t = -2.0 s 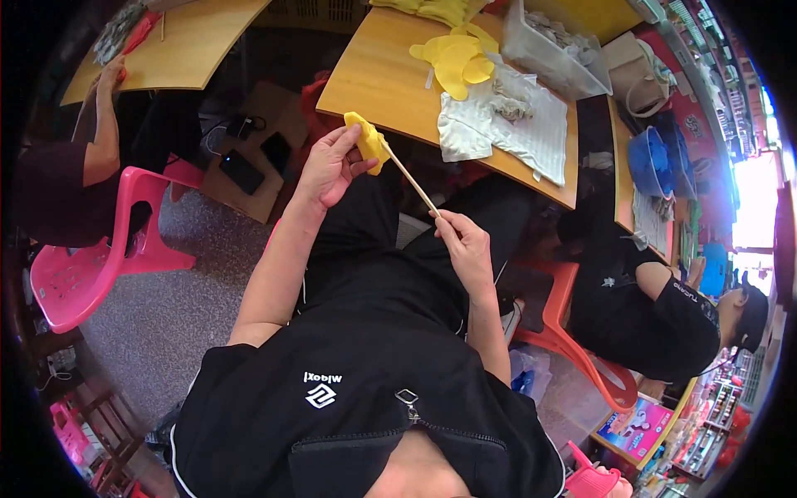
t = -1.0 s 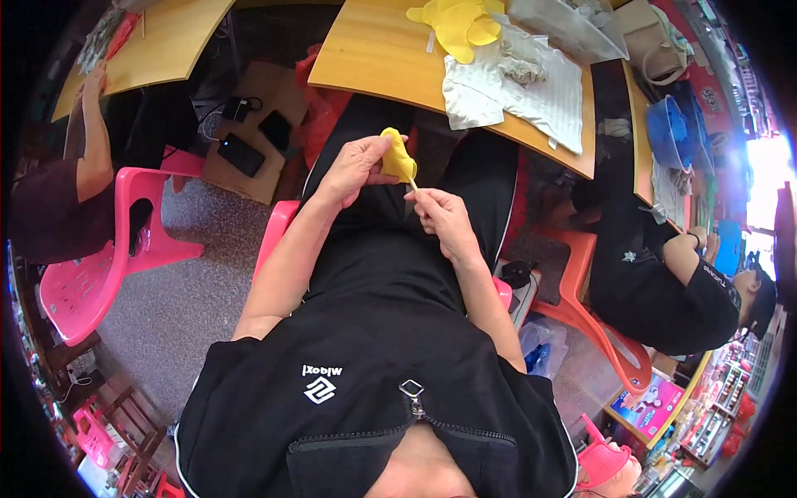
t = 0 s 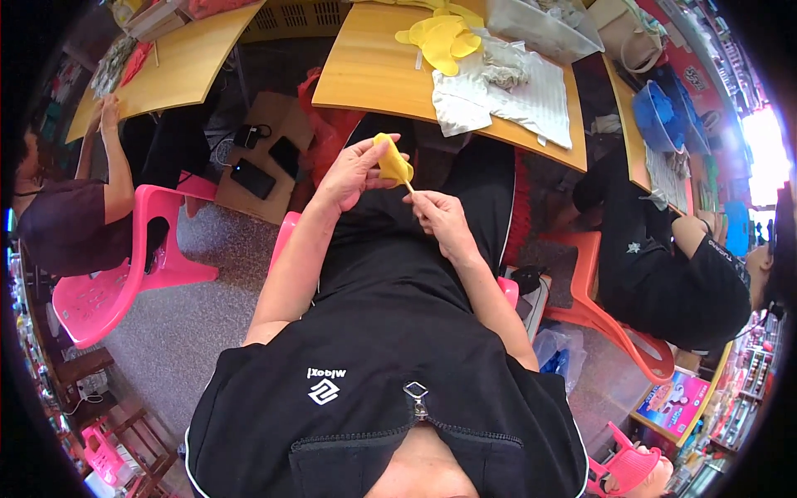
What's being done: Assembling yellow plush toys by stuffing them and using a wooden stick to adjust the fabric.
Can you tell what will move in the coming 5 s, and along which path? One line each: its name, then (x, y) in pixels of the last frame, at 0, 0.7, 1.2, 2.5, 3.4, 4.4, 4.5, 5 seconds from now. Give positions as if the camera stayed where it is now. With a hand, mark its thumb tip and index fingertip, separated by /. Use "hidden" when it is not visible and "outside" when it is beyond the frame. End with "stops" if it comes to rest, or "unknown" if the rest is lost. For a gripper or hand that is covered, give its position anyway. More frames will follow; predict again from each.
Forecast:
yellow plush toy shell: (394, 161) (398, 149) (410, 143) (413, 133) (410, 140) (399, 146) (396, 143) (406, 142)
wooden stick: (408, 186) (411, 173) (421, 166) (429, 157) (419, 168) stops
left hand: (383, 137)/(399, 142) (388, 125)/(404, 127) (396, 114)/(413, 118) (396, 154)/(400, 141) (397, 123)/(403, 125) (388, 125)/(396, 126) (386, 122)/(393, 123) (396, 124)/(400, 127)
right hand: (416, 195)/(405, 203) (418, 166)/(417, 193) (429, 165)/(422, 191) (434, 166)/(421, 172) (427, 170)/(421, 193) stops

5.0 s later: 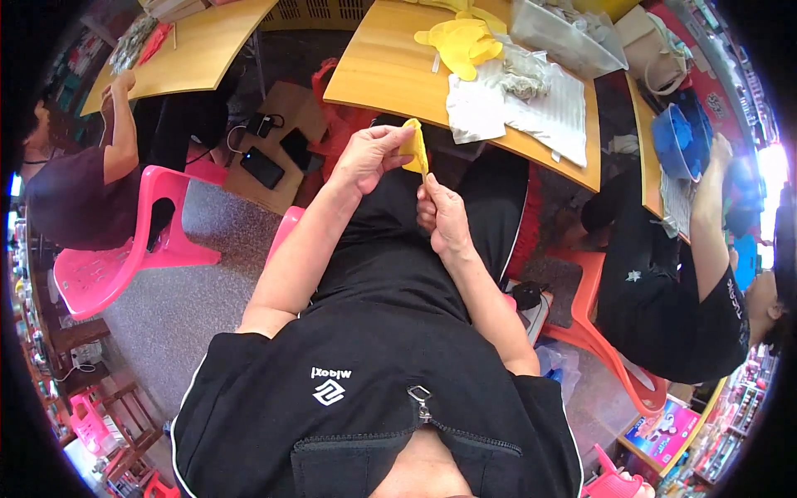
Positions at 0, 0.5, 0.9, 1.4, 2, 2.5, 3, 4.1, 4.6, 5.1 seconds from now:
yellow plush toy shell: (415, 147) (417, 145) (413, 139) (417, 127) (413, 128) (410, 128) (416, 124) (381, 130) (370, 154) (375, 154)
wooden stick: (425, 178) (424, 176) (425, 166) (430, 154) (428, 148) (433, 143) (433, 145) (492, 102) (482, 69) (482, 69)
gray crumpled stuffing piece: hidden hidden hidden hidden hidden hidden hidden (539, 66) (539, 66) (546, 89)
left hand: (405, 127)/(410, 131) (395, 123)/(407, 124) (405, 121)/(409, 124) (413, 110)/(413, 118) (414, 112)/(413, 121) (407, 113)/(402, 121) (405, 100)/(415, 107) (372, 120)/(377, 121) (362, 146)/(368, 148) (364, 145)/(372, 147)
right hand: (431, 177)/(422, 198) (434, 180)/(423, 204) (435, 170)/(425, 192) (437, 156)/(427, 178) (435, 151)/(427, 171) (439, 147)/(433, 168) (438, 147)/(431, 169) (492, 95)/(478, 100) (499, 71)/(503, 73) (551, 93)/(554, 98)

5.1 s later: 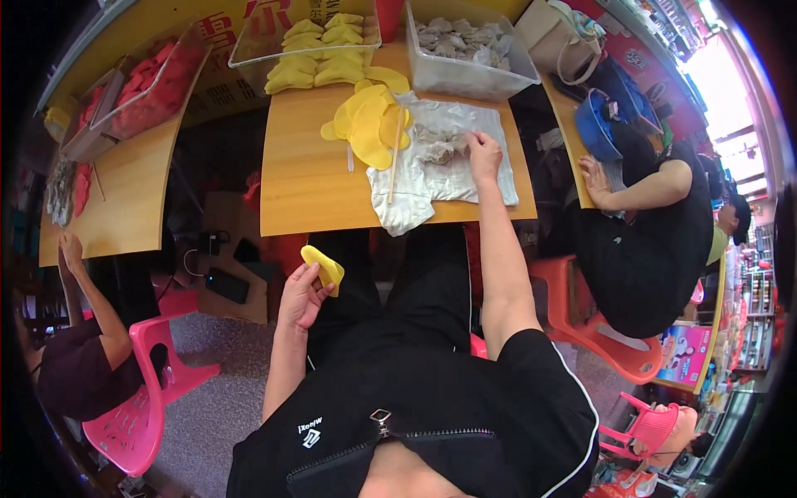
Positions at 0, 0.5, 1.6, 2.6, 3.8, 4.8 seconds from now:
yellow plush toy shell: (325, 268) (323, 272) (325, 281) (334, 281) (388, 233) (336, 225)
gray crumpled stuffing piece: (461, 143) (500, 139) (515, 149) (492, 166) (410, 238) (394, 250)
left hand: (313, 264)/(320, 261) (313, 267)/(320, 264) (316, 275)/(323, 272) (322, 274)/(330, 274) (382, 230)/(389, 231) (322, 214)/(331, 213)
right hand: (466, 133)/(470, 135) (513, 129)/(503, 132) (529, 152)/(522, 144) (499, 162)/(495, 152) (405, 222)/(396, 204) (399, 225)/(387, 215)

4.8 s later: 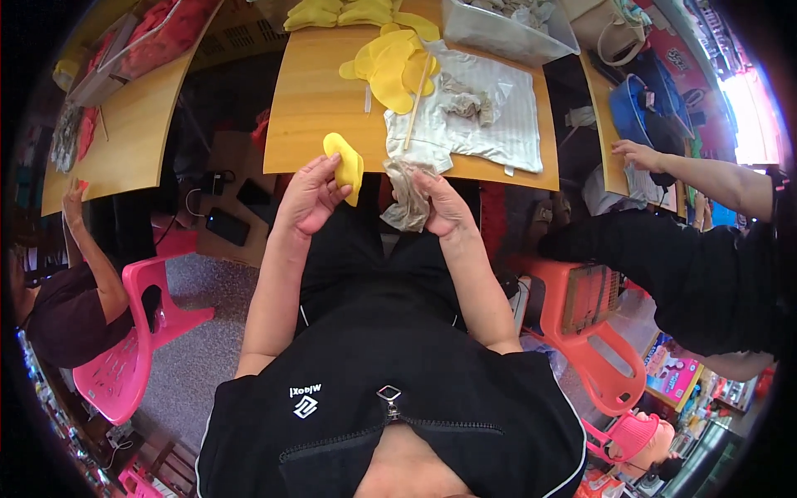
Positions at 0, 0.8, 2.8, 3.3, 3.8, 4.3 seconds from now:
yellow plush toy shell: (346, 167) (358, 170) (377, 195) (363, 205) (377, 194) (381, 191)
gray crumpled stuffing piece: (406, 197) (412, 181) (393, 225) (381, 237) (395, 214) (397, 209)
left hand: (332, 153)/(343, 154) (346, 161)/(357, 163) (389, 206)/(388, 209) (379, 227)/(375, 225) (375, 198)/(381, 206) (381, 192)/(386, 200)
right hand: (414, 174)/(403, 163) (396, 179)/(399, 172) (387, 199)/(383, 192) (373, 212)/(368, 207) (385, 194)/(383, 194) (389, 190)/(387, 191)

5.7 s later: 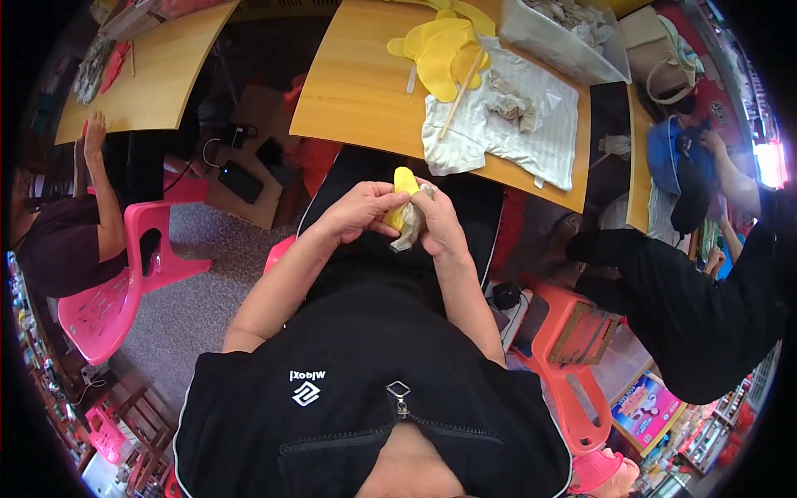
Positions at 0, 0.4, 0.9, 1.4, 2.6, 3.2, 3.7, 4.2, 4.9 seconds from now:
yellow plush toy shell: (402, 194) (397, 200) (403, 197) (391, 196) (390, 186) (392, 183) (387, 203) (390, 196) (399, 200)
gray crumpled stuffing piece: (411, 220) (411, 219) (413, 217) (412, 209) (400, 213) (391, 209) (418, 197) (424, 190) (422, 186)
left hand: (406, 193)/(412, 202) (404, 191)/(405, 212) (406, 194)/(410, 209) (398, 188)/(405, 203) (388, 180)/(400, 193) (389, 187)/(401, 194) (401, 175)/(410, 199) (395, 199)/(395, 192) (394, 199)/(396, 190)
right hand: (410, 191)/(405, 178) (403, 200)/(407, 183) (407, 202)/(411, 188) (421, 193)/(423, 184) (401, 196)/(407, 185) (426, 212)/(422, 172) (423, 194)/(414, 183) (425, 190)/(420, 179) (425, 186)/(425, 177)

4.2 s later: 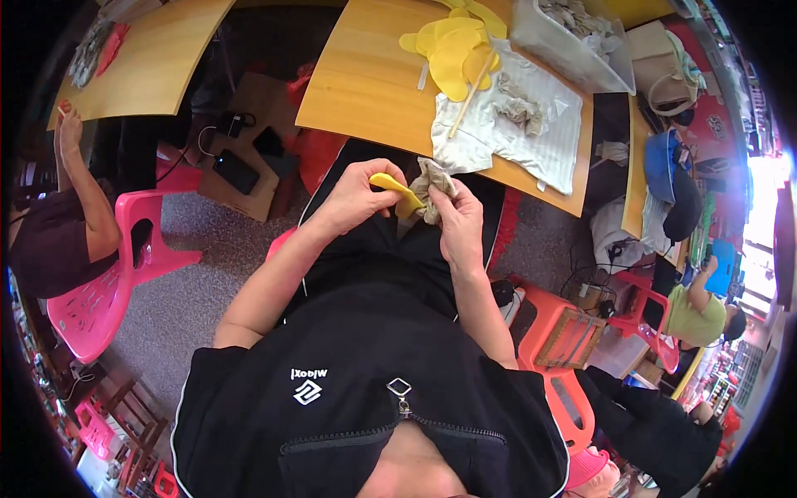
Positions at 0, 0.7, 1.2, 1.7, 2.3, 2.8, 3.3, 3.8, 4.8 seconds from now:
yellow plush toy shell: (397, 193) (406, 198) (409, 206) (401, 218) (399, 207) (399, 213) (395, 217) (412, 186) (403, 176)
gray crumpled stuffing piece: (432, 189) (430, 185) (427, 189) (421, 195) (419, 201) (422, 202) (420, 211) (438, 196) (426, 192)
left hand: (403, 197)/(402, 189) (401, 197)/(403, 188) (393, 203)/(399, 197) (387, 215)/(399, 217) (401, 201)/(399, 194) (403, 196)/(402, 190) (401, 204)/(402, 197) (411, 190)/(412, 176) (411, 193)/(414, 177)
right hand: (433, 188)/(428, 177) (433, 185)/(432, 175) (428, 190)/(426, 178) (416, 198)/(414, 184) (415, 201)/(410, 193) (415, 204)/(415, 195) (406, 213)/(401, 206) (421, 188)/(426, 181) (423, 182)/(429, 172)

